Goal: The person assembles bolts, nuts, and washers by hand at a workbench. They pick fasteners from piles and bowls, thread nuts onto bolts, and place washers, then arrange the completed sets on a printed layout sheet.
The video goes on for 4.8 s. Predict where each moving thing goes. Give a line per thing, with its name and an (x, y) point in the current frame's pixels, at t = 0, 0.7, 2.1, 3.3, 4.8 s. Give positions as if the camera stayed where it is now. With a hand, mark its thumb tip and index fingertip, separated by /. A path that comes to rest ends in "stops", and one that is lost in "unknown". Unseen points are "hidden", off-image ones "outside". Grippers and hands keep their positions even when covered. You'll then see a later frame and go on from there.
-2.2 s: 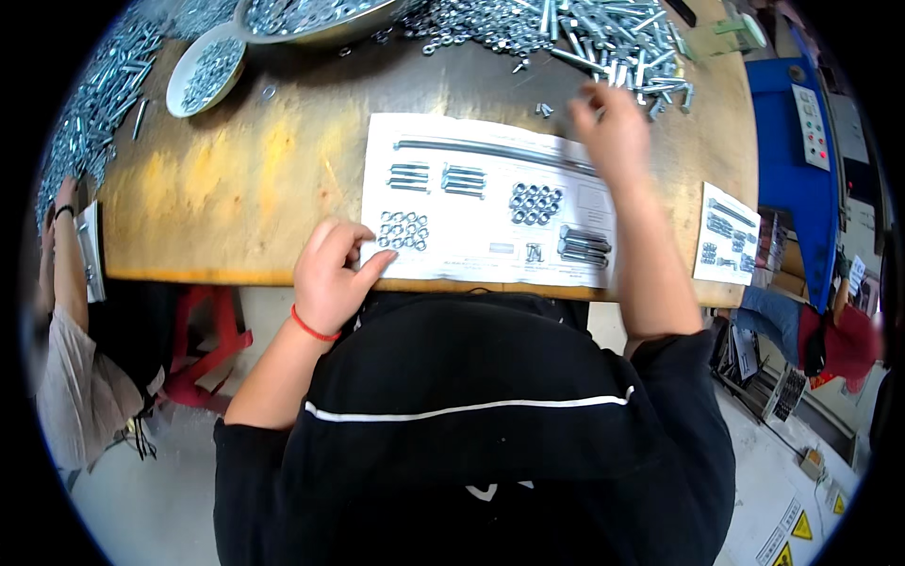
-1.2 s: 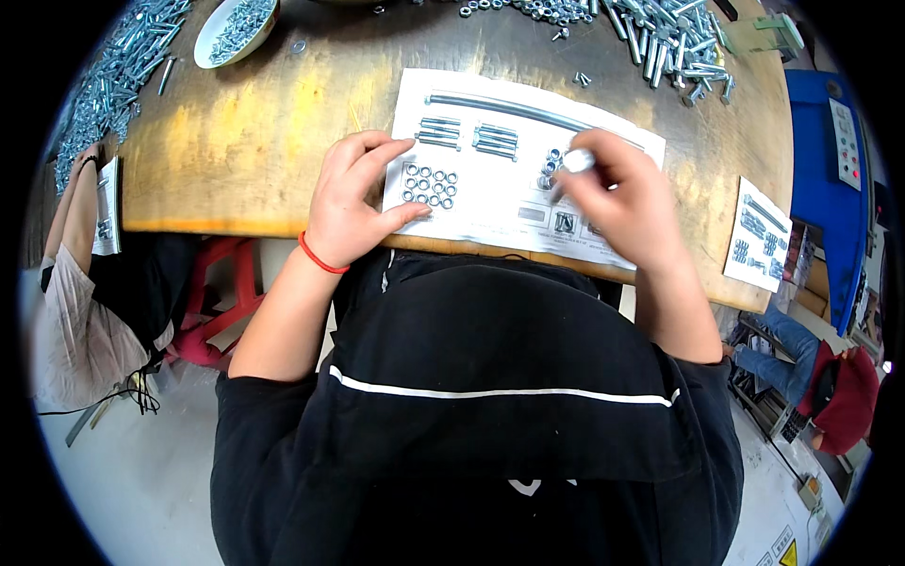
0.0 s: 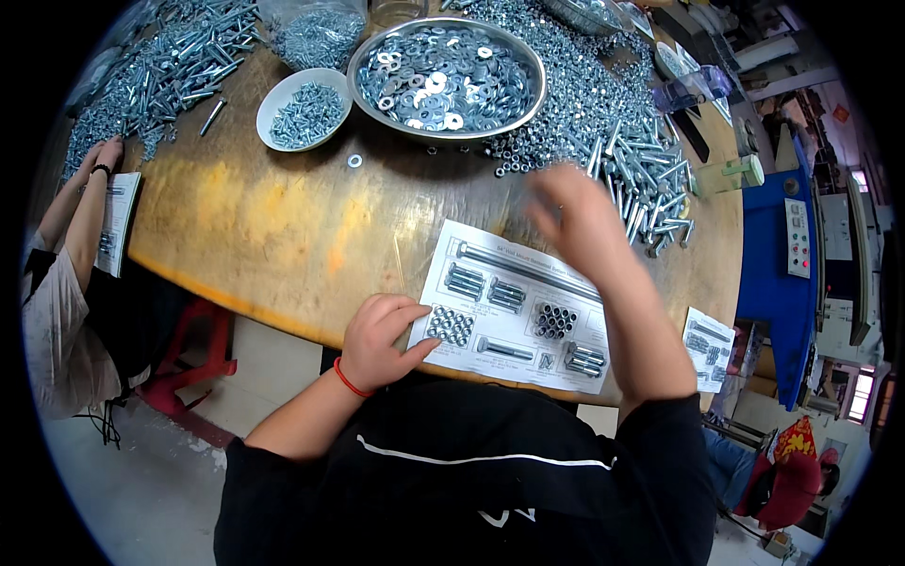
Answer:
stack of flat steel washers: hidden (491, 65) (553, 374) (585, 377) (570, 389)
left hand: (432, 339)/(427, 310) (426, 331)/(423, 310) (558, 387)/(561, 375) (573, 389)/(584, 379) (564, 408)/(567, 390)
right hand: (529, 210)/(532, 185) (491, 72)/(495, 64) (556, 384)/(566, 367) (582, 386)/(590, 363) (566, 396)/(576, 384)

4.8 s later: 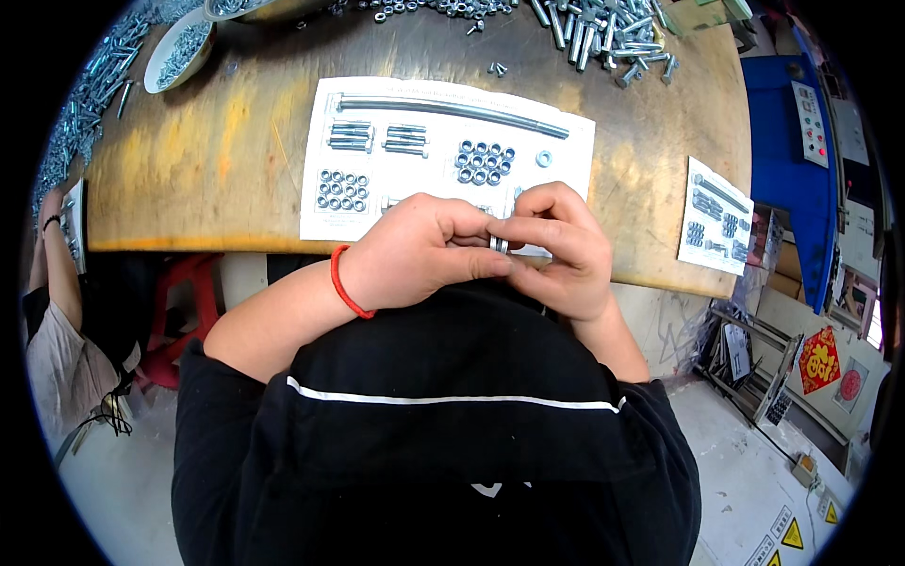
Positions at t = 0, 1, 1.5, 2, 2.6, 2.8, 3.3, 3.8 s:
stack of flat steel washers: (499, 242) (546, 160) stops
stack of flat steel washers: hidden hidden hidden outside (394, 106) (449, 176) (510, 228) (526, 233)
left hand: (498, 271)/(505, 247) (332, 156)/(331, 138) (308, 139)/(306, 136) (255, 117)/(277, 104) (378, 103)/(426, 122) (451, 192)/(469, 192) (506, 249)/(511, 238) (509, 259)/(520, 243)
right hand: (499, 253)/(499, 229) (559, 145)/(563, 125) outside outside (406, 119)/(410, 99) (462, 197)/(458, 166) (512, 240)/(515, 212) (524, 246)/(528, 215)

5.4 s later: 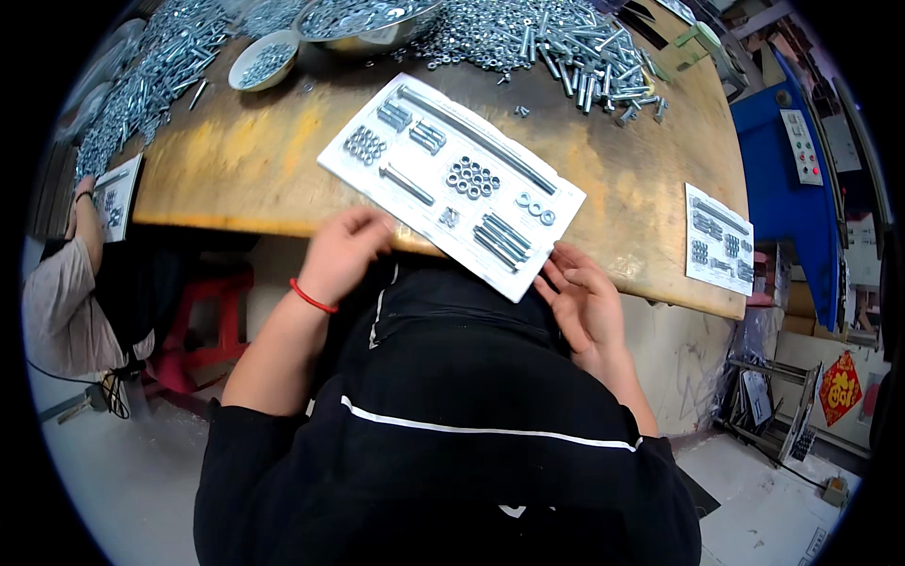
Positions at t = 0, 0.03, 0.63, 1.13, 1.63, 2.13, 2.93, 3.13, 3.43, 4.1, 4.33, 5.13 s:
printed layout sheet with fasteners: (452, 181) (446, 182) (376, 198) (345, 197) (381, 185) (688, 205) (688, 200) (689, 199) (722, 221) stops
left hand: (392, 222)/(391, 224) (403, 242)/(402, 249) (319, 287)/(335, 287) (295, 290)/(301, 270) (302, 270)/(304, 240) (587, 201)/(589, 184) (635, 199)/(631, 200) (637, 199)/(631, 201) (658, 192)/(653, 176) (708, 303)/(760, 287) (566, 248)/(647, 210) (258, 165)/(256, 164)
right hand: (569, 268)/(554, 244) (562, 270)/(546, 249) (456, 223)/(442, 216) (408, 96)/(426, 80) (494, 106)/(495, 109) (725, 213)/(716, 216) (708, 219)/(701, 225) (708, 219)/(700, 225) (725, 225)/(724, 224) (650, 161)/(646, 147) (562, 143)/(561, 131) (443, 137)/(452, 141)

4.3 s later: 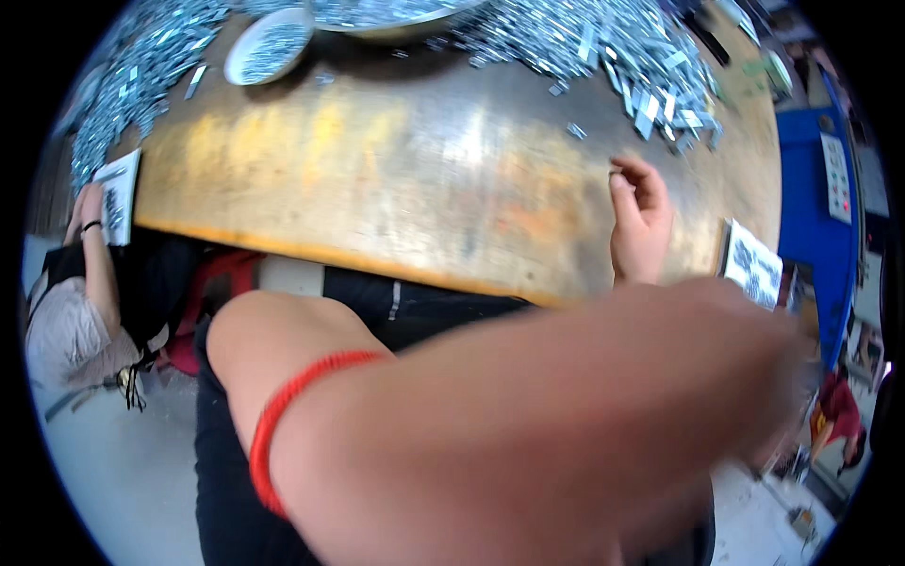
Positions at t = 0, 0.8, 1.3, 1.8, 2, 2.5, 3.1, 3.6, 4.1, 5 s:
printed layout sheet with fasteners: (116, 195) (116, 195) (155, 203) (227, 205) (206, 211) (315, 200) (511, 224) stops
thin wooden pick: hidden (259, 166) (113, 238) hidden hidden hidden (338, 167) hidden hidden hidden
small steel screws: (577, 130) (577, 130) (577, 130) (577, 130) (577, 130) (577, 130) (577, 130) (561, 129) (567, 127) (547, 276)
left hand: (599, 450)/(713, 433) (251, 170)/(250, 166) (111, 239)/(110, 234) (145, 242)/(151, 240) (147, 243)/(153, 239) (214, 246)/(214, 253) (373, 251)/(349, 249) (553, 134)/(541, 127) (534, 85)/(533, 82) (532, 272)/(536, 265)
right hand: (611, 179)/(612, 163) (469, 148)/(480, 154) (423, 153)/(426, 144) (268, 171)/(268, 138) (270, 170)/(271, 142) (459, 149)/(463, 132) (645, 191)/(647, 181) (568, 134)/(569, 133) (571, 131)/(571, 126) (561, 277)/(570, 283)

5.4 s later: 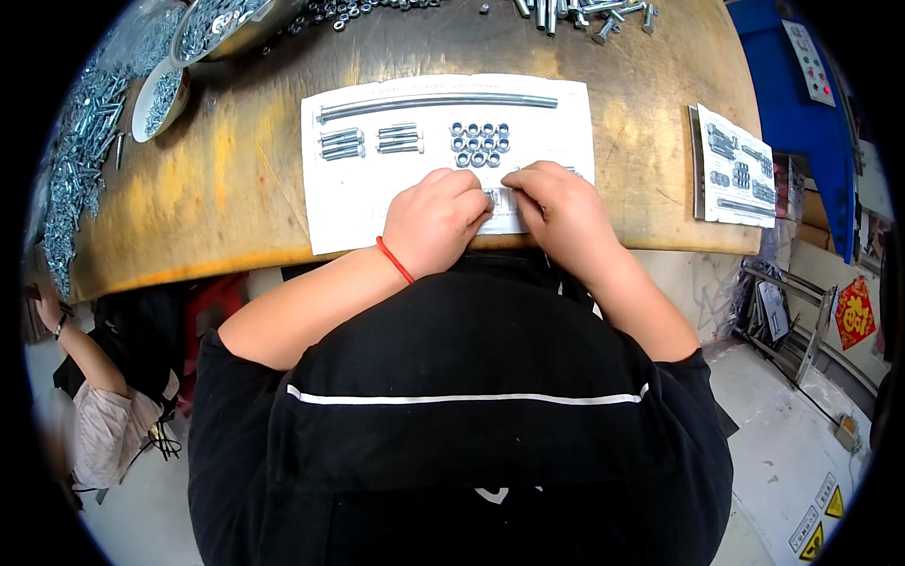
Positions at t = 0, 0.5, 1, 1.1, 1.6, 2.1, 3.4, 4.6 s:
bunch of steel hex nuts: hidden hidden hidden hidden hidden hidden (422, 78) (368, 63)
left hand: (481, 214)/(481, 207) (392, 135)/(378, 110) (424, 29)/(415, 23) (415, 44)/(407, 38) (420, 28)/(416, 10) (414, 36)/(413, 16) (426, 27)/(420, 20) (376, 84)/(373, 60)
right hand: (516, 196)/(509, 190) (517, 180)/(514, 166) (448, 27)/(456, 23) (454, 29)/(466, 27) (460, 26)/(462, 20) (465, 38)/(467, 28) (444, 25)/(444, 14) (427, 85)/(425, 62)

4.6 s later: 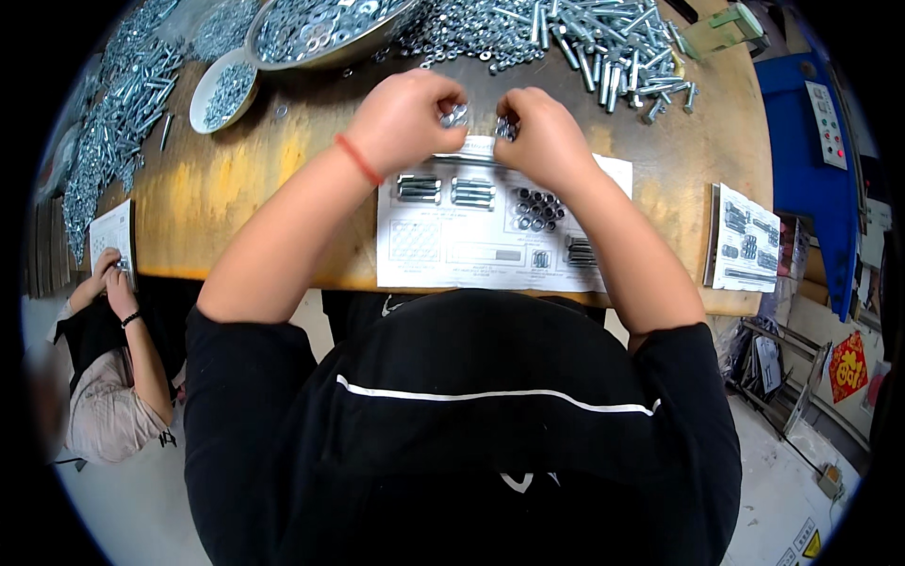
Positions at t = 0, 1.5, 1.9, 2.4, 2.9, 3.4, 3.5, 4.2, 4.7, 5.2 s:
bunch of steel hex nuts: (452, 115) (403, 237) stops
bunch of steel hex nuts: (505, 129) (426, 238) stops
pair of steel hex nuts: hidden hidden (497, 75) (407, 270) (402, 261) (403, 253) stops
pair of steel hex nuts: hidden hidden (511, 78) (437, 262) (428, 262) stops
steel hex bolt: hidden hidden hidden hidden hidden (616, 81) (616, 84) (488, 254) stops
left hand: (459, 138)/(457, 113) (495, 79)/(494, 62) (494, 81)/(492, 73) (406, 271)/(407, 258) (412, 265)/(384, 266) (391, 252)/(365, 260) (392, 247)/(367, 257) (458, 262)/(459, 243) (405, 247)/(387, 217) (369, 211)/(358, 194)
right hand: (500, 146)/(500, 122) (507, 88)/(512, 65) (510, 88)/(510, 76) (453, 262)/(441, 249) (437, 267)/(456, 258) (589, 110)/(607, 112) (603, 103)/(619, 111) (512, 262)/(516, 252) (512, 209)/(519, 188) (350, 22)/(368, 8)

